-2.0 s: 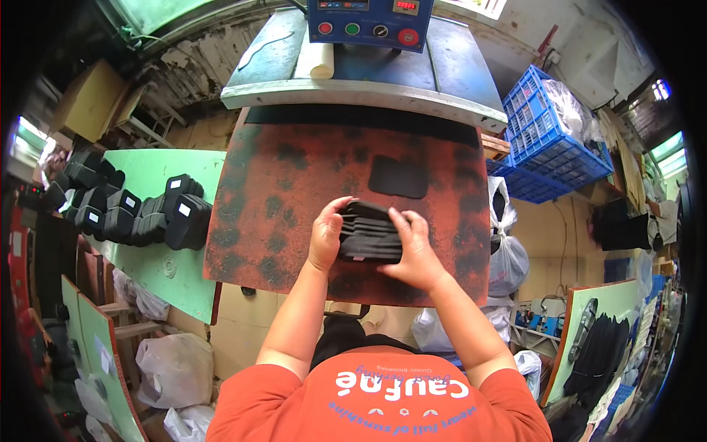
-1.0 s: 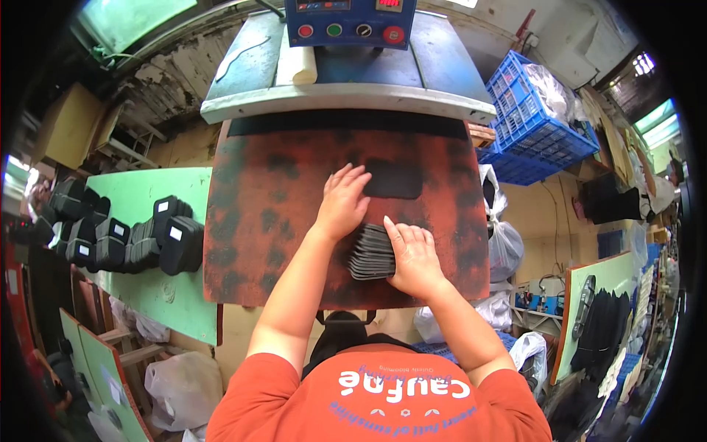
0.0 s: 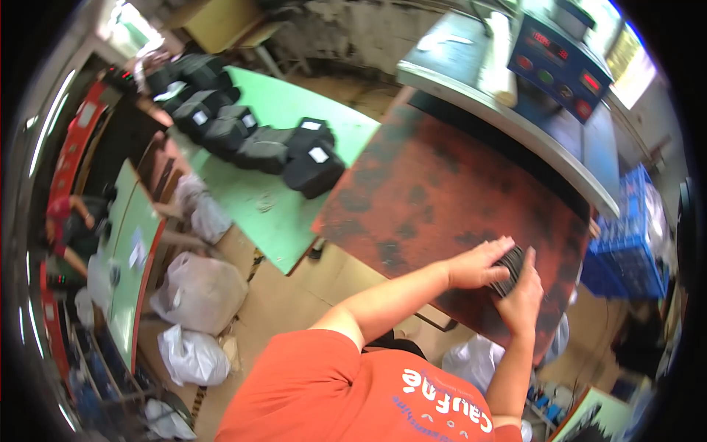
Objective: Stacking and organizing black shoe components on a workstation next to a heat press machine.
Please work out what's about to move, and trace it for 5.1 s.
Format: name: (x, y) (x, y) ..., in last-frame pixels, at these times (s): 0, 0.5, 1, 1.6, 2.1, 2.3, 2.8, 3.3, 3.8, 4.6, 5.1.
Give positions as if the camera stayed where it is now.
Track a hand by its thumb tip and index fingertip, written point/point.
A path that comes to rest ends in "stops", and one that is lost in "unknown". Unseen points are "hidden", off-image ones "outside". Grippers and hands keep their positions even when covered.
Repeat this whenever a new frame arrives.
stack of black shoe pieces: (507, 271) (461, 279) (336, 255) (440, 374) (477, 435) outside hidden hidden hidden hidden hidden
rubber band: hidden (269, 203) (252, 185) (368, 309) hidden hidden hidden hidden hidden hidden hidden
stack of black shoe pieces: (314, 169) (314, 169) (314, 169) (314, 169) (314, 169) (314, 169) (314, 169) (314, 169) (327, 184) (403, 203) (542, 272)
left hand: (502, 281)/(507, 242) (276, 210)/(275, 207) (250, 190)/(250, 191) (350, 244)/(347, 258) (435, 405)/(450, 409) (446, 409)/(455, 412) (416, 376)/(424, 374) (276, 186)/(280, 186) (301, 183)/(307, 196) (391, 211)/(393, 185) (528, 265)/(535, 249)
right hand: (497, 290)/(532, 251) (465, 303)/(470, 266) (342, 262)/(342, 245) (438, 371)/(432, 327) (471, 437)/(491, 424) outside (491, 436)/(494, 440) (373, 257)/(376, 242) (326, 185)/(327, 189) (404, 213)/(424, 206) (543, 288)/(545, 265)

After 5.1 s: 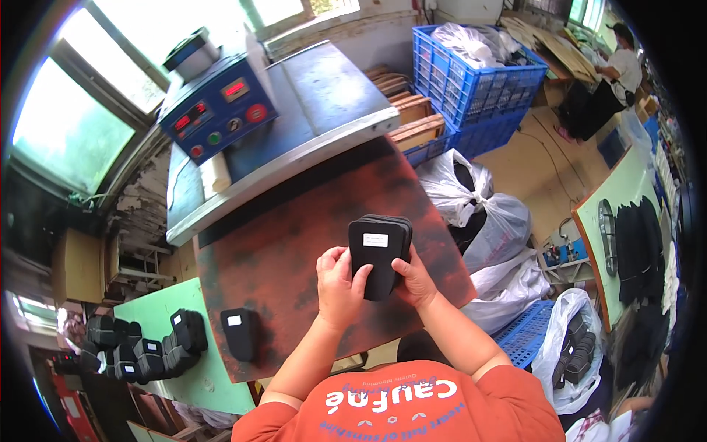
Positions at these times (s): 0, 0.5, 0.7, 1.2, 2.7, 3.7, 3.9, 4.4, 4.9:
stack of black shoe pieces: (379, 254) (428, 235) (422, 234) (419, 223) (441, 231) (442, 245) (440, 250) (460, 259) (478, 255)
black shoe piece with white label: hidden hidden hidden hidden (384, 206) (381, 188) stops
black shoe piece with white label: hidden hidden hidden hidden hidden hidden hidden (397, 243) (393, 226)
left hand: (362, 263)/(353, 248) (358, 177)/(353, 177) (356, 177)/(341, 175) (413, 283)/(428, 258) (363, 201)/(354, 200) (415, 239)/(407, 219) (415, 241)/(409, 235) (378, 235)/(375, 234) (388, 250)/(386, 251)
right hand: (393, 264)/(389, 235) (444, 239)/(420, 224) (429, 250)/(418, 221) (416, 236)/(420, 219) (450, 236)/(444, 225) (451, 252)/(429, 238) (453, 252)/(428, 247) (475, 259)/(455, 252) (493, 257)/(470, 248)

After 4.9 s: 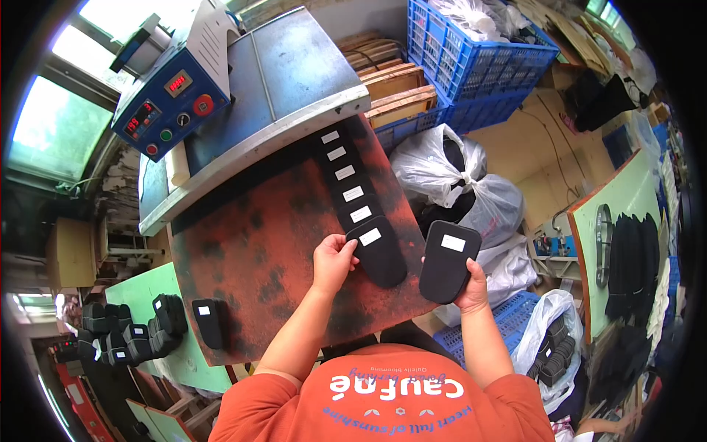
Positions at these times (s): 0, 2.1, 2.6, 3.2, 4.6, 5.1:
stack of black shoe pieces: (447, 262) (355, 224) (344, 228) (341, 223) (342, 228) (343, 229)
black shoe piece with white label: hidden (280, 179) (265, 172) stops
black shoe piece with white label: hidden hidden (327, 240) (327, 222) (327, 228) (328, 229)
left hand: (354, 241)/(352, 242) (283, 185)/(281, 193) (316, 219)/(312, 219) (310, 203)/(309, 204) (316, 210)/(313, 208) (316, 216)/(312, 212)
right hand: (467, 261)/(445, 246) (379, 209)/(349, 206) (354, 221)/(334, 216) (350, 215)/(330, 210) (334, 234)/(335, 216) (334, 236)/(336, 219)

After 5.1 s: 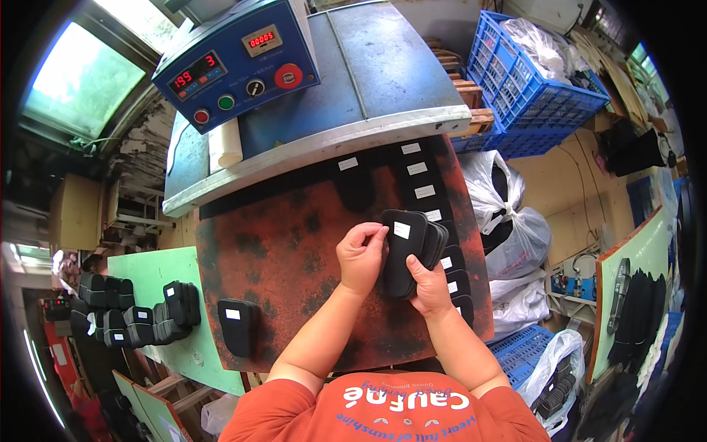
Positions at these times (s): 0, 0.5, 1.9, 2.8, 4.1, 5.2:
stack of black shoe pieces: (413, 251) (423, 253) (412, 280) (425, 315) hidden hidden
smaller stack of black shoe pieces: (239, 326) (239, 326) (239, 326) (239, 326) (355, 357) (466, 372)
black shoe piece with white label: (401, 250) (362, 206) (357, 186) stops
black shoe piece with white label: hidden hidden (398, 281) (376, 256) stops
left hand: (385, 231)/(380, 226) (333, 186)/(334, 188) (379, 263)/(376, 258) (369, 287)/(361, 273) (350, 349)/(317, 329) (378, 326)/(376, 324)
right hand: (405, 258)/(406, 238) (425, 256)/(413, 238) (433, 269)/(402, 262) (422, 312)/(411, 304) (371, 354)/(344, 331) (479, 372)/(450, 343)

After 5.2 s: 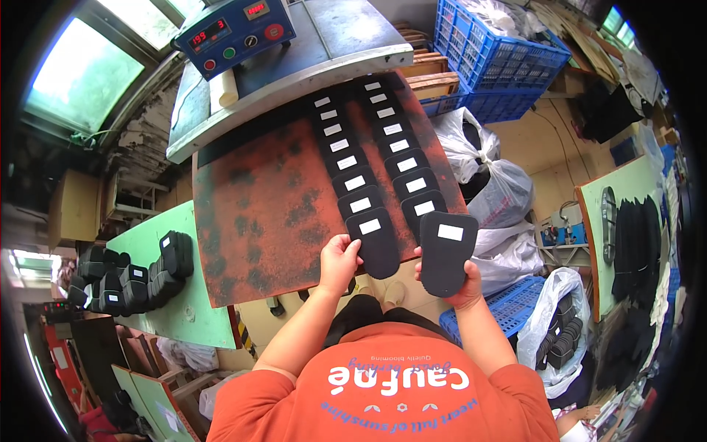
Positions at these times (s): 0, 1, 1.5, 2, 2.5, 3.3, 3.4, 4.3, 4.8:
smaller stack of black shoe pieces: (446, 252) (297, 208) (292, 225) (274, 204) stops
left hand: (358, 242)/(357, 242) (273, 136)/(269, 138) (282, 222)/(285, 201) (360, 264)/(365, 236) (366, 262)/(371, 234) (368, 261)/(372, 234) (368, 261)/(373, 234) (367, 260)/(371, 229) (268, 208)/(268, 201)
right hand: (465, 264)/(428, 241) (304, 228)/(291, 214) (297, 231)/(295, 226) (374, 217)/(382, 215) (376, 215)/(380, 217) (377, 210)/(384, 211) (378, 208)/(385, 209) (380, 202)/(389, 200) (289, 210)/(307, 196)

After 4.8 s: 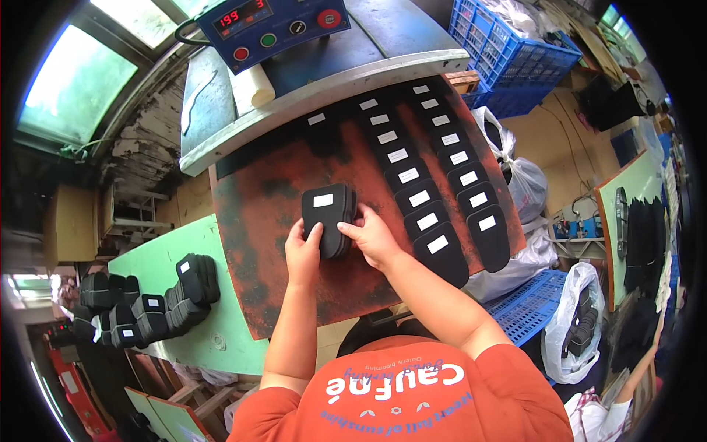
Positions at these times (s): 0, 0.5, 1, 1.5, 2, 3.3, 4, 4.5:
smaller stack of black shoe pieces: (329, 218) (388, 202) (378, 201) (384, 203) (400, 216) (423, 244) (440, 262) hidden
black shoe piece with white label: hidden (338, 167) (328, 136) stops
black shoe piece with white label: hidden hidden hidden hidden (346, 190) (341, 174) stops
black shoe piece with white label: hidden hidden hidden hidden hidden (396, 246) (361, 215) (361, 215)
black shoe piece with white label: hidden hidden hidden hidden hidden hidden (375, 252) (369, 233)
left hand: (317, 225)/(313, 216) (325, 177)/(325, 176) (356, 186)/(354, 181) (354, 186)/(348, 180) (324, 182)/(315, 179) (369, 234)/(365, 239) (350, 241)/(347, 245) (364, 258)/(358, 253)
right hand: (341, 226)/(356, 208) (397, 211)/(375, 198) (385, 210)/(374, 196) (397, 203)/(376, 198) (409, 217)/(392, 210) (418, 247)/(398, 243) (442, 251)/(422, 253) (425, 292)/(420, 277)

